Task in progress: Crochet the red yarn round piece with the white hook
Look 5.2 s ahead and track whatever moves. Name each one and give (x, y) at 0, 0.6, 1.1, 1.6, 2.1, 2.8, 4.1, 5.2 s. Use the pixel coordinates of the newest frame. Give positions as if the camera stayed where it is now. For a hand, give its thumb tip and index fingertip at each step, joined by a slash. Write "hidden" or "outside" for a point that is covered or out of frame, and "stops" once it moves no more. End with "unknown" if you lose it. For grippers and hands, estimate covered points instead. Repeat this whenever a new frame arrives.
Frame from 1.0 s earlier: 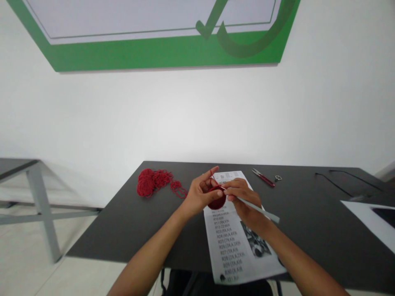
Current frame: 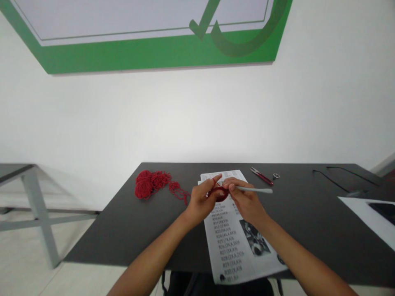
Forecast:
red round crochet piece: (220, 193) (219, 203) (214, 202) (211, 202) (214, 202) (221, 201) (223, 198) (211, 187)
white crochet hook: (248, 189) (247, 200) (252, 197) (247, 194) (243, 192) (253, 183) (241, 221) (246, 201)
left hand: (222, 191)/(223, 182) (220, 193)/(221, 173) (214, 191)/(219, 173) (211, 189)/(218, 176) (214, 192)/(220, 180) (226, 195)/(224, 175) (224, 191)/(221, 174) (214, 181)/(215, 178)
right hand: (230, 185)/(225, 188) (226, 194)/(225, 195) (231, 195)/(228, 197) (232, 192)/(229, 195) (235, 186)/(230, 191) (237, 182)/(232, 186) (225, 198)/(218, 194) (227, 189)/(222, 189)

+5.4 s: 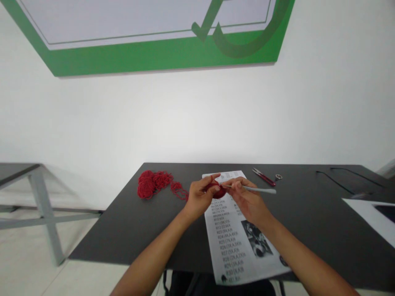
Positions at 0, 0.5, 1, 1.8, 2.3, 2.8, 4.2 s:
red round crochet piece: (218, 192) (223, 199) (218, 203) (218, 206) (224, 197) (220, 199) (222, 195)
white crochet hook: (249, 188) (245, 213) (251, 200) (244, 194) (248, 199) (247, 199) (260, 199)
left hand: (220, 186)/(220, 178) (223, 186)/(224, 176) (220, 193)/(222, 173) (217, 195)/(225, 185) (226, 189)/(225, 175) (217, 186)/(221, 176) (223, 191)/(225, 182)
right hand: (236, 184)/(229, 187) (226, 192)/(221, 189) (229, 196)/(227, 197) (238, 187)/(234, 195) (226, 190)/(226, 190) (227, 192)/(227, 191) (235, 194)/(231, 193)

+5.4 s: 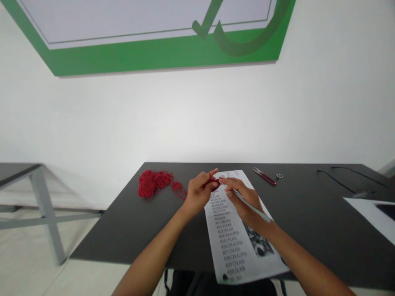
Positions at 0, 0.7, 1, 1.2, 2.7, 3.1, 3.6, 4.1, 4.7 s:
red round crochet piece: (212, 183) (221, 190) (221, 196) (220, 198) (222, 196) (224, 193) (223, 192) (222, 195) (221, 195)
white crochet hook: (247, 204) (252, 195) (247, 207) (252, 201) (250, 193) stops
left hand: (217, 182)/(219, 183) (225, 190)/(225, 178) (222, 184)/(224, 175) (222, 188)/(224, 174) (225, 189)/(225, 178) (226, 187)/(226, 172) (224, 184)/(224, 175) (220, 184)/(224, 175) (218, 184)/(225, 174)
right hand: (226, 191)/(220, 184) (229, 188)/(225, 190) (227, 192)/(222, 189) (228, 194)/(226, 195) (232, 186)/(227, 184) (228, 186)/(228, 184) (228, 186)/(229, 185) stops

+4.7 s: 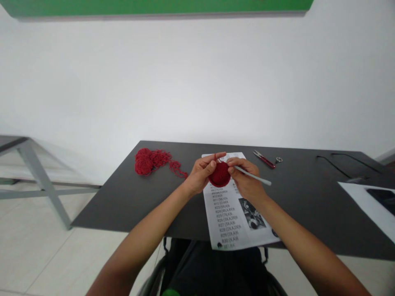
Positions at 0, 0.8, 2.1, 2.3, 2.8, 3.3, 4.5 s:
white crochet hook: (248, 174) (248, 175) (253, 170) (256, 166) (260, 168) (260, 173) (249, 186)
left hand: (217, 163)/(224, 154) (217, 161)/(222, 152) (223, 171)/(225, 154) (225, 172)/(227, 156) (224, 172)/(227, 156) (226, 172)/(228, 166) (216, 161)/(223, 155)
right hand: (228, 169)/(229, 165) (227, 169)/(229, 167) (234, 167)/(230, 164) (238, 164)/(233, 165) (240, 166)/(235, 167) (234, 170)/(232, 171) (226, 175)/(221, 171)

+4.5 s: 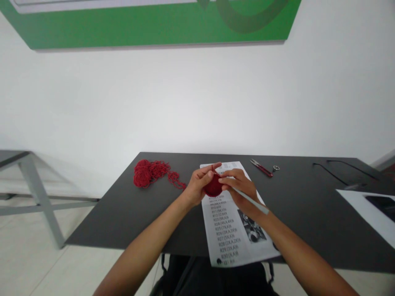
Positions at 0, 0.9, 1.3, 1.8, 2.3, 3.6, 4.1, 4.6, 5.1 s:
red round crochet piece: (213, 185) (210, 176) (208, 173) (216, 180) (218, 182) (211, 188) stops
white crochet hook: (246, 197) (236, 196) (237, 196) (248, 181) (245, 185) (242, 191) (242, 191) (248, 190) (247, 188)
left hand: (213, 172)/(221, 165) (215, 172)/(214, 175) (213, 170)/(216, 171) (219, 175)/(220, 174) (222, 179)/(222, 166) (218, 179)/(219, 163) (217, 181)/(219, 163) (215, 182)/(219, 164) (211, 180)/(217, 169)
right hand: (223, 186)/(218, 182) (219, 184)/(217, 185) (220, 184)/(216, 181) (231, 175)/(226, 178) (224, 177)/(222, 179) (221, 185)/(221, 187) (222, 186)/(221, 187) (227, 184)/(223, 185) (231, 183)/(227, 184)

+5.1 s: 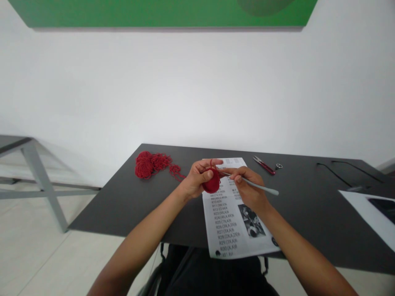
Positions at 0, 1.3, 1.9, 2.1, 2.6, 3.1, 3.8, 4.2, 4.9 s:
red round crochet piece: (211, 181) (224, 178) (223, 180) (225, 181) (224, 183) (223, 182) (222, 183) (220, 181) (212, 171)
white crochet hook: (251, 183) (250, 177) (250, 176) (253, 170) (259, 168) (261, 172) (242, 193) (242, 197) (240, 188)
left hand: (215, 174)/(220, 163) (224, 170)/(224, 160) (222, 173)/(223, 160) (224, 175)/(225, 162) (225, 177)/(226, 163) (225, 177)/(227, 163) (226, 177)/(228, 165) (221, 170)/(226, 162) (219, 168)/(220, 166)
right hand: (235, 178)/(229, 179) (230, 170)/(231, 167) (232, 171)/(231, 169) (235, 168)/(232, 168) (246, 167)/(238, 170) (239, 170)/(235, 172) (225, 180)/(220, 179) (226, 182)/(220, 176) (223, 177)/(221, 177)

